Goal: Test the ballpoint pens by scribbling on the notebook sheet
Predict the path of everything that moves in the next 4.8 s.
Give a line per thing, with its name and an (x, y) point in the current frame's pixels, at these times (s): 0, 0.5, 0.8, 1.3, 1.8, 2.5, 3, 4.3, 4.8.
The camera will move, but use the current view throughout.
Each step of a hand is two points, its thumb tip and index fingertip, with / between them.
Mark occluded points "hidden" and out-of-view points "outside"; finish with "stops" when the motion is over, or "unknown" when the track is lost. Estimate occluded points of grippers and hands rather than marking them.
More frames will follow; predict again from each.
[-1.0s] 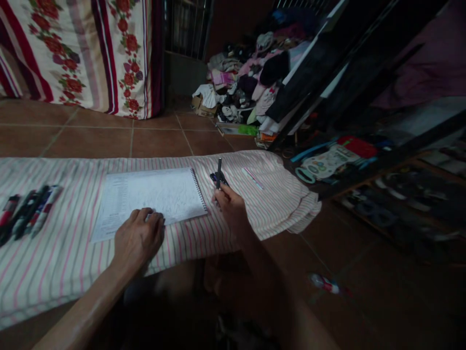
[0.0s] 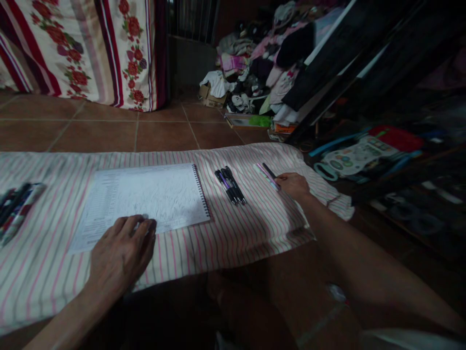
black ballpoint pen: outside outside outside outside outside outside outside (50, 204) (124, 219)
orange pen top: hidden hidden hidden hidden hidden hidden hidden (58, 176) (146, 200)
left hand: (152, 233)/(152, 223) (152, 232)/(152, 223) (147, 231)/(150, 227) (63, 243)/(76, 234) outside outside outside (28, 224)/(34, 219) (112, 233)/(116, 227)
right hand: (276, 180)/(276, 180) (276, 175)/(274, 174) (232, 178)/(229, 172) (121, 226)/(121, 218) (118, 229)/(118, 222) (112, 228)/(110, 223) (113, 226)/(110, 223) (124, 216)/(123, 211) (140, 196)/(140, 205)

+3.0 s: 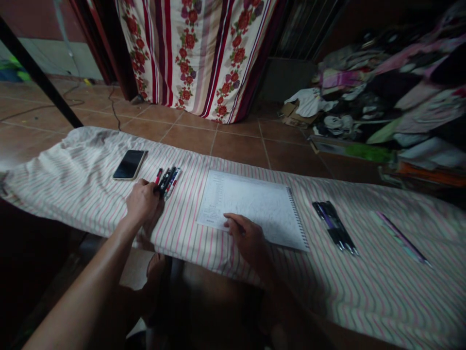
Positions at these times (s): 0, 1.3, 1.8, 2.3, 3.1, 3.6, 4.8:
black ballpoint pen: (163, 182) (192, 188) (235, 218) (245, 215) (259, 200) (239, 202) (234, 199)
orange pen top: hidden (203, 172) (259, 211) (266, 211) (266, 213) (266, 215) (262, 217)
left hand: (157, 192)/(157, 189) (186, 197)/(185, 195) (229, 225)/(229, 221) (240, 218)/(241, 214) (254, 204)/(248, 201) (250, 203)/(249, 204) (245, 200)/(241, 205)
right hand: (231, 221)/(224, 217) (241, 217)/(235, 212) (260, 207)/(251, 212) (271, 208)/(258, 209) (288, 208)/(283, 208) (267, 212)/(259, 214) (256, 216)/(251, 211)

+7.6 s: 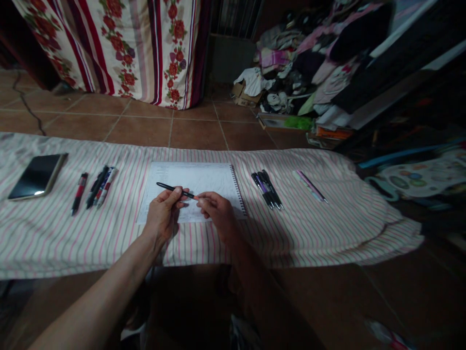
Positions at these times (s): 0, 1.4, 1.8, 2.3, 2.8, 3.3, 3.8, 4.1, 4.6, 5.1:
black ballpoint pen: (175, 190) (170, 189) (165, 188) (161, 188) (166, 190) (168, 191) (172, 192) (173, 193) (181, 192) (179, 197)
orange pen top: (201, 199) (197, 199) (199, 197) (201, 195) (210, 195) (213, 193) stops
thin pen ink refill: hidden hidden (186, 196) (184, 194) (189, 196) (191, 198) (194, 200) stops
left hand: (182, 190)/(182, 191) (177, 189)/(177, 191) (172, 189)/(172, 189) (166, 188)/(167, 189) (171, 190)/(171, 191) (173, 193)/(174, 193) (178, 193)/(178, 194) (179, 193)/(179, 194) (183, 196)/(185, 199) (182, 204)/(190, 193)
right hand: (199, 200)/(198, 199) (202, 195)/(201, 194) (201, 196)/(201, 194) (206, 195)/(204, 193) (211, 195)/(210, 193) (215, 196)/(212, 190) (209, 194)/(206, 189) (193, 203)/(193, 196) (199, 200)/(196, 198) (197, 204)/(194, 201)

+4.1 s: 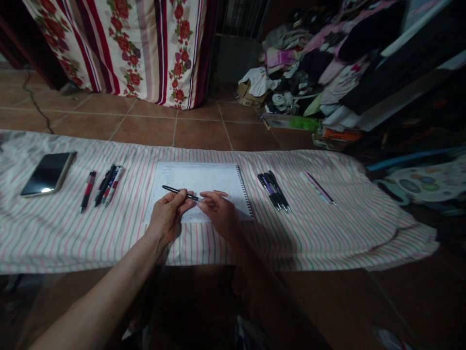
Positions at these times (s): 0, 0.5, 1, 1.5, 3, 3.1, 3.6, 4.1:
thin pen ink refill: (202, 200) (206, 197) (204, 201) (204, 200) (202, 199) (202, 199) (207, 198) (218, 198)
left hand: (185, 193)/(186, 194) (189, 196)/(192, 199) (189, 204)/(197, 193) (185, 203)/(194, 198) (184, 204)/(192, 198) stops
right hand: (199, 204)/(199, 196) (206, 200)/(202, 198) (203, 204)/(200, 202) (203, 203)/(202, 200) (213, 199)/(211, 197) (214, 199)/(212, 196) (223, 198)/(221, 196) (235, 199)/(232, 199)

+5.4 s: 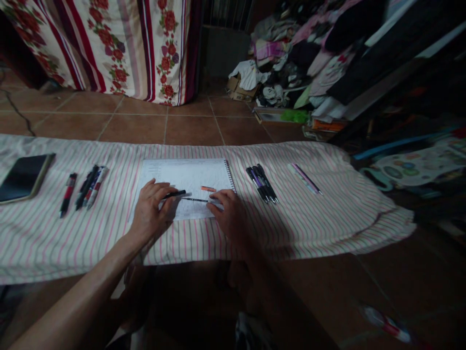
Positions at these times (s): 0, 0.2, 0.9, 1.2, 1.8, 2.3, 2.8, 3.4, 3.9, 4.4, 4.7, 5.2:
black ballpoint pen: (171, 195) (170, 195) (158, 206) (158, 206) (149, 203) (152, 202) (161, 196) (167, 198) stops
thin pen ink refill: (198, 200) (199, 201) (197, 200) (197, 200) (197, 200) (197, 199) (197, 199) (200, 195) (206, 186) (205, 183) (209, 181) (207, 184)
left hand: (173, 197)/(177, 192) (172, 198)/(177, 192) (158, 206)/(162, 198) (156, 207)/(162, 200) (150, 204)/(153, 195) (151, 204)/(152, 196) (165, 200)/(169, 194) (169, 201)/(173, 195) stops
right hand: (209, 203)/(209, 197) (211, 203)/(209, 197) (211, 200)/(208, 196) (211, 198)/(208, 194) (210, 197)/(207, 194) (210, 196)/(208, 194) (206, 199)/(207, 196) (212, 199)/(210, 199) (214, 195)/(210, 192) (216, 188)/(210, 189) (219, 186)/(216, 182) (221, 182)/(216, 179)

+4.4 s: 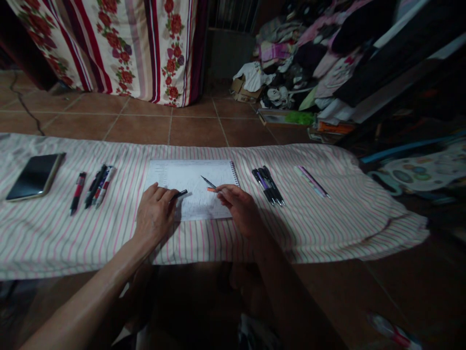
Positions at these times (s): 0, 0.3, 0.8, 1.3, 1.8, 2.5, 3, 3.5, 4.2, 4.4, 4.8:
black ballpoint pen: (174, 196) (174, 197) (174, 197) (178, 198) (181, 201) stops
thin pen ink refill: (213, 185) (217, 182) (215, 185) (213, 189) (212, 189) (211, 190) (209, 191) (209, 191) (206, 193) stops
left hand: (176, 200)/(181, 194) (176, 200)/(180, 194) (176, 199)/(181, 194) (180, 200)/(184, 195) (185, 203)/(187, 198) (186, 204)/(190, 199) stops
right hand: (223, 189)/(217, 190) (226, 188)/(223, 183) (229, 183)/(223, 180) (228, 182)/(224, 179) (227, 182)/(222, 180) (224, 184)/(219, 183) (221, 184)/(216, 181) (221, 184)/(216, 185) (216, 187)/(219, 179) (215, 188)/(216, 181) (214, 189)/(211, 182)

